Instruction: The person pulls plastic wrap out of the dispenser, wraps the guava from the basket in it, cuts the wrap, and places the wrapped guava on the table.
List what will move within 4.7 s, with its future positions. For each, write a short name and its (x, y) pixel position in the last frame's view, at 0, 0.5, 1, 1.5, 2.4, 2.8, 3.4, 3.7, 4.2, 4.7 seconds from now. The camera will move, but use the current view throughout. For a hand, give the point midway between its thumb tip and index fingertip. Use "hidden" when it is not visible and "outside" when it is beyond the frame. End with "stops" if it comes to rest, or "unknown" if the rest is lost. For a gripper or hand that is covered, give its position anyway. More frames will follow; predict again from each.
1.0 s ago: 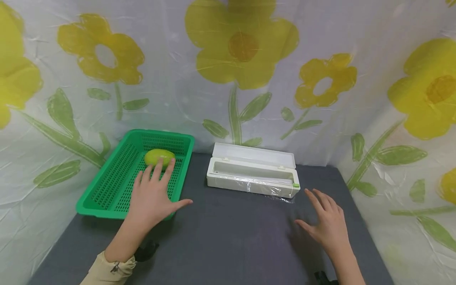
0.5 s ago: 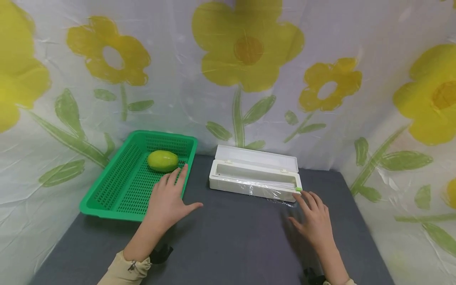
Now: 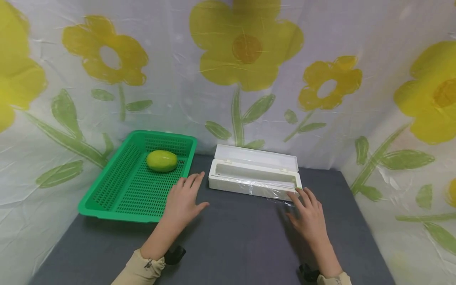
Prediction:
clear plastic wrap sheet: (255, 188) (255, 188) (255, 188) (255, 188) (254, 187) (255, 188) (254, 185) (255, 183) (256, 181) (259, 175)
left hand: (202, 188) (211, 191) (213, 187) (218, 184) (218, 182) (220, 182) (217, 180) (217, 181) (217, 175) (220, 166)
right hand: (284, 203) (281, 201) (279, 199) (280, 200) (277, 199) (279, 195) (284, 193) (288, 193) (292, 187) (296, 181)

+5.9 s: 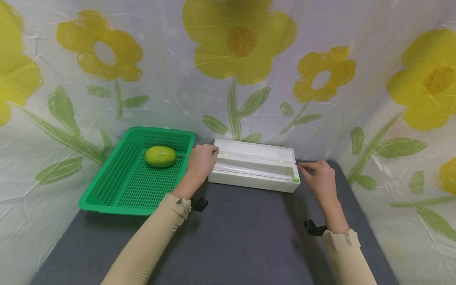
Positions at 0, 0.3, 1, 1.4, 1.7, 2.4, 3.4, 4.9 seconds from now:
clear plastic wrap sheet: (256, 164) (256, 162) (257, 159) (257, 157) (258, 156) (258, 154) (259, 154) (260, 151)
left hand: (215, 151) (217, 148) (216, 145) (216, 143) (217, 142) (217, 140) (216, 138) (217, 132)
right hand: (295, 167) (297, 163) (299, 154) (300, 151) (300, 150) (302, 148) (304, 147) (308, 141)

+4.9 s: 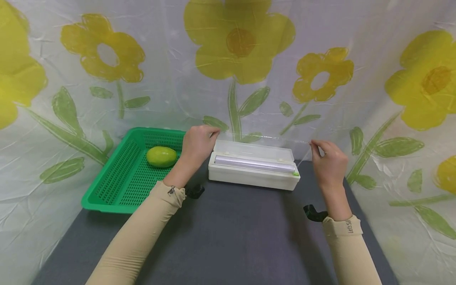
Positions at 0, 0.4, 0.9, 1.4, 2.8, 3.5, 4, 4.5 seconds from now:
clear plastic wrap sheet: (259, 150) (259, 149) (260, 148) (260, 147) (262, 145) (262, 143) stops
left hand: (217, 131) (217, 130) (217, 128) (216, 127) (216, 121) (216, 117) (216, 114) (216, 113)
right hand: (307, 141) (310, 139) (311, 138) (313, 137) (317, 127) (320, 123) (322, 120) (325, 120)

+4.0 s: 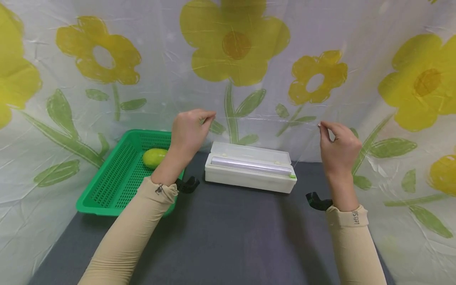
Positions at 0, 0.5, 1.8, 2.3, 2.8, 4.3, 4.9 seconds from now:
clear plastic wrap sheet: (259, 142) (259, 142) (260, 139) (260, 140) (259, 151) (257, 211) (251, 222)
left hand: (212, 116) (212, 114) (212, 108) (211, 110) (203, 131) (189, 236) (190, 257)
right hand: (317, 121) (319, 121) (326, 114) (328, 116) (333, 141) (325, 263) (300, 278)

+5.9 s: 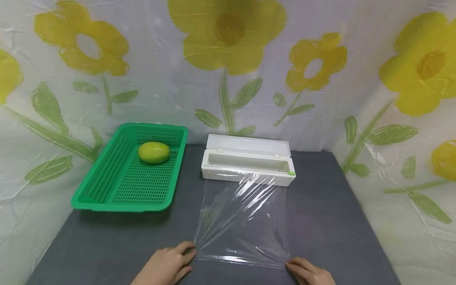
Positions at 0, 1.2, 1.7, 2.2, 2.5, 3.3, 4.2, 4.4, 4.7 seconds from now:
left hand: (191, 262) (191, 272) (192, 272) unknown

